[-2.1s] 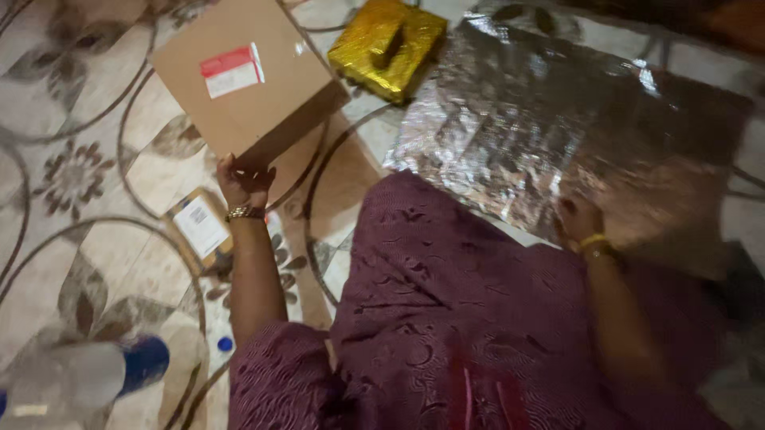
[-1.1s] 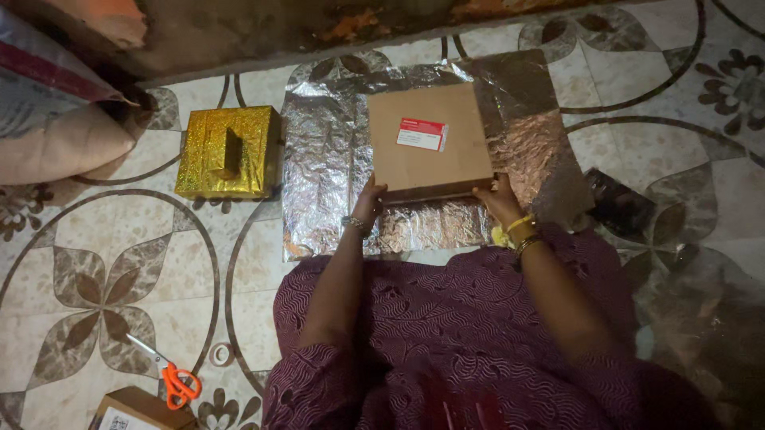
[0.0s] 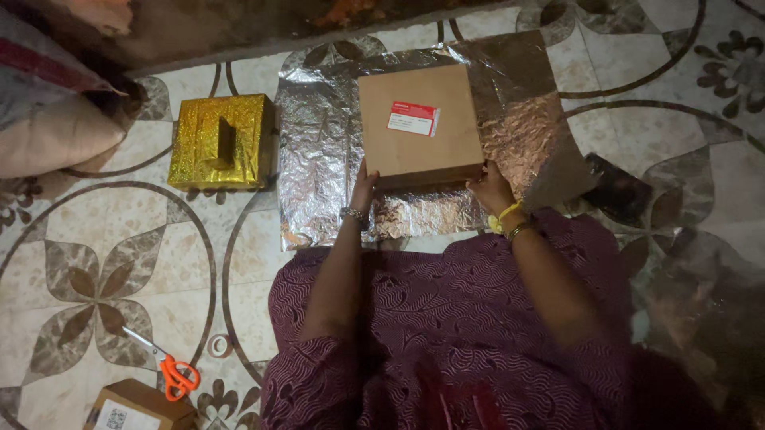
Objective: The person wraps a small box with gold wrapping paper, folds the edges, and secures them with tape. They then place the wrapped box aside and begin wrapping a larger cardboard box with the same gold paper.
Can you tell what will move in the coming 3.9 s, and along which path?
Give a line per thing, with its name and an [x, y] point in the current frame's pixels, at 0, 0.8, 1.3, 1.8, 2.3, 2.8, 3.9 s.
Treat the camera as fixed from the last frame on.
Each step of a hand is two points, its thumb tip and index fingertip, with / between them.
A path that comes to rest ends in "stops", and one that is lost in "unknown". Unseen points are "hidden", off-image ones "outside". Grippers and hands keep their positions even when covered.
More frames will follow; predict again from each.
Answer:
large cardboard box with red and white label: [421, 124] [426, 150] stops
left hand: [377, 169]/[368, 151] [303, 212]/[306, 225] [344, 173]/[334, 181] [416, 200]/[423, 174] [431, 202]/[431, 198] [398, 176]/[388, 151] [436, 202]/[428, 155]
right hand: [466, 183]/[479, 162] [544, 191]/[570, 190] [515, 183]/[531, 168] [463, 204]/[463, 197] [459, 204]/[474, 215] [464, 172]/[472, 136] [450, 167]/[450, 139]

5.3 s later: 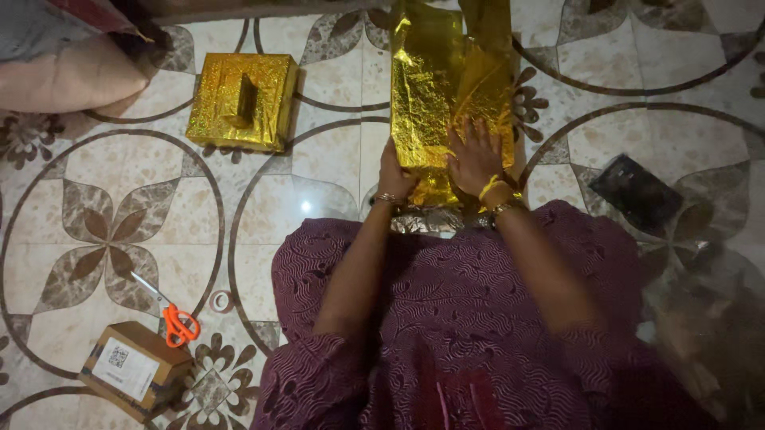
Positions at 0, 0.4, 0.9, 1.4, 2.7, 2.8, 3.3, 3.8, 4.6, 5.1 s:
gold wrapping paper sheet with silver back: [452, 102] [456, 119] [455, 117] [464, 114] [454, 104] [454, 106] [458, 103] [453, 100] [482, 96] [481, 106]
left hand: [421, 171]/[389, 137] [419, 216]/[403, 173] [456, 204]/[455, 171] [413, 162]/[387, 145] [448, 180]/[440, 132] [444, 169]/[444, 134] [445, 150]/[440, 119] [448, 163]/[445, 124] [408, 196]/[403, 163] [416, 223]/[415, 214]
right hand: [448, 157]/[450, 125] [452, 154]/[454, 128] [465, 170]/[455, 152] [509, 138]/[515, 123] [493, 118]/[506, 89] [505, 122]/[517, 93] [485, 129]/[512, 98] [445, 143]/[454, 109] [443, 149]/[476, 99] [442, 152]/[477, 99]

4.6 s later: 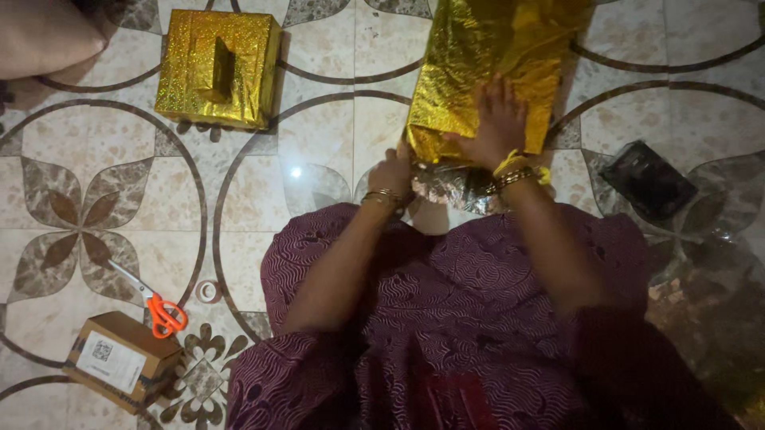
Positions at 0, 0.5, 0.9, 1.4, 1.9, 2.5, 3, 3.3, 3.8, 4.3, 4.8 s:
gold wrapping paper sheet with silver back: [490, 79] [488, 91] [484, 90] [461, 90] [450, 102] [452, 115] [450, 116] [450, 114] [448, 111] [449, 116] [455, 118]
left hand: [407, 186]/[402, 150] [414, 216]/[413, 205] [428, 132]/[398, 89] [492, 222]/[458, 157] [453, 150]/[451, 108] [441, 172]/[431, 112] [440, 176]/[434, 111] [448, 184]/[443, 111] stops
right hand: [445, 137]/[484, 82] [444, 140]/[484, 82] [442, 144]/[476, 87] [445, 143]/[466, 87] [448, 149]/[462, 96] [451, 172]/[453, 121] [453, 172]/[450, 115] [453, 173]/[447, 120] [456, 173]/[445, 125] [480, 160]/[489, 118] [660, 144]/[673, 150]

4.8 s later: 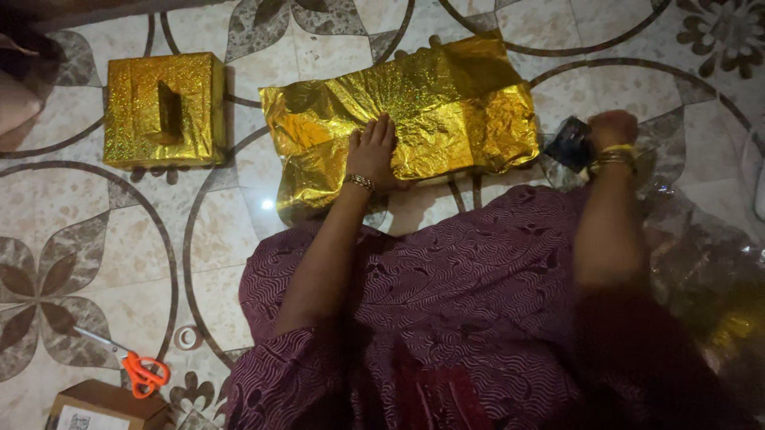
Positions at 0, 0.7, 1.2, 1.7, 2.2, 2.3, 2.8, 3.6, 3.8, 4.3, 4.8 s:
piece of clear tape: hidden hidden [562, 87] [406, 98] [396, 119] [399, 119] hidden hidden hidden hidden hidden
left hand: [408, 189]/[389, 118] [409, 189]/[388, 119] [409, 187]/[386, 117] [407, 186]/[387, 117] [408, 187]/[386, 118] [408, 186]/[387, 117] [411, 183]/[388, 116] [406, 182]/[388, 140] [382, 164]/[372, 139] [356, 147]/[333, 140] [374, 169]/[355, 150]
right hand: [589, 119]/[601, 123] [572, 120]/[583, 127] [550, 85]/[555, 86] [405, 116]/[401, 106] [397, 148]/[395, 127] [400, 155]/[398, 134] [413, 185]/[409, 151] [413, 186]/[408, 153] [427, 162]/[432, 131] [422, 161]/[436, 125] [449, 138]/[468, 105]

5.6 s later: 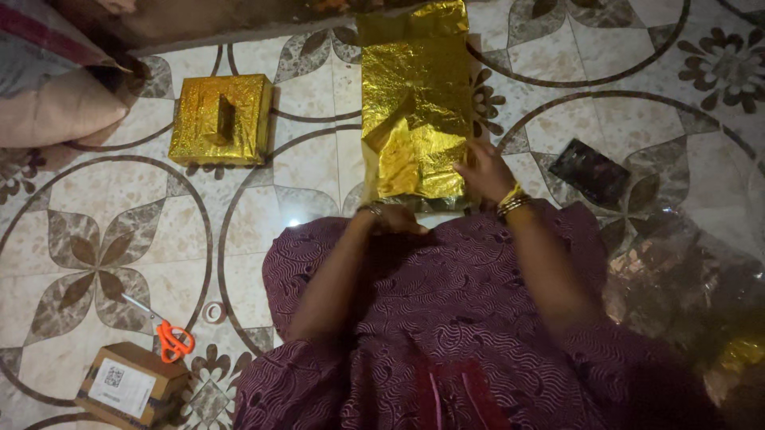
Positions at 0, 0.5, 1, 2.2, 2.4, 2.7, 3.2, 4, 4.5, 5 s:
left hand: [422, 229]/[419, 218] [403, 192]/[414, 196] [402, 171]/[418, 177] [405, 164]/[417, 170] [409, 164]/[419, 165] [407, 173]/[413, 172] [410, 174]/[412, 178] [411, 171]/[413, 176] [407, 175]/[408, 182] [409, 177]/[411, 183]
right hand: [453, 167]/[466, 140] [434, 177]/[432, 153] [418, 187]/[401, 164] [412, 191]/[406, 183] [411, 190]/[408, 182] [413, 184]/[406, 170] [453, 151]/[460, 140] [624, 164]/[636, 163] [597, 146]/[600, 142] [607, 145]/[612, 148]

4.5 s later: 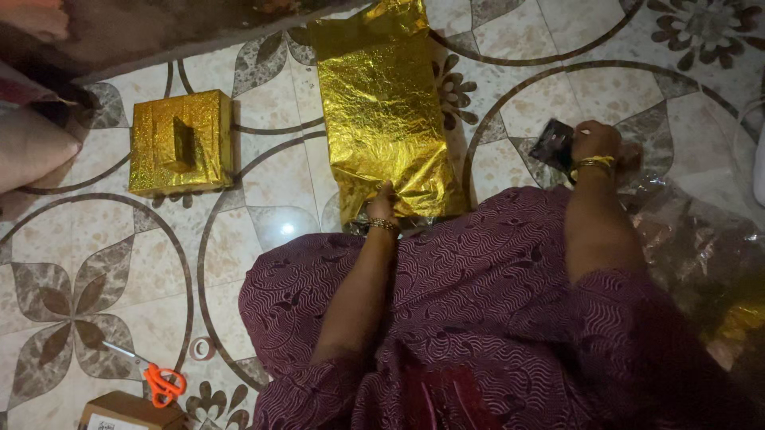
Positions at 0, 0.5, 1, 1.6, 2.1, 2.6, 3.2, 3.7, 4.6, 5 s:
gold wrapping paper sheet with silver back: [384, 115] [384, 116] [389, 119] [382, 123] [385, 130] [378, 131] stops
small black box: [569, 149] [569, 149] [575, 157] [582, 145] [586, 151] [573, 153] stops
piece of clear tape: hidden hidden hidden hidden hidden [431, 152] [416, 171] [402, 177] [400, 175] [395, 170]
left hand: [389, 180]/[390, 186] [391, 182]/[394, 187] [391, 185]/[391, 191] [390, 184]/[392, 187] [395, 189]/[399, 190] [423, 204]/[434, 206] [354, 160]/[357, 152] [404, 179]/[395, 169] [401, 183]/[405, 185] [437, 237]/[443, 237]
right hand: [577, 128]/[579, 124] [587, 126]/[593, 128] [538, 141]/[576, 136] [539, 147]/[559, 134] [567, 121]/[578, 118] [457, 136]/[442, 141] [425, 166]/[424, 166] [412, 179]/[407, 174] [405, 168]/[404, 163] [405, 174]/[402, 161]

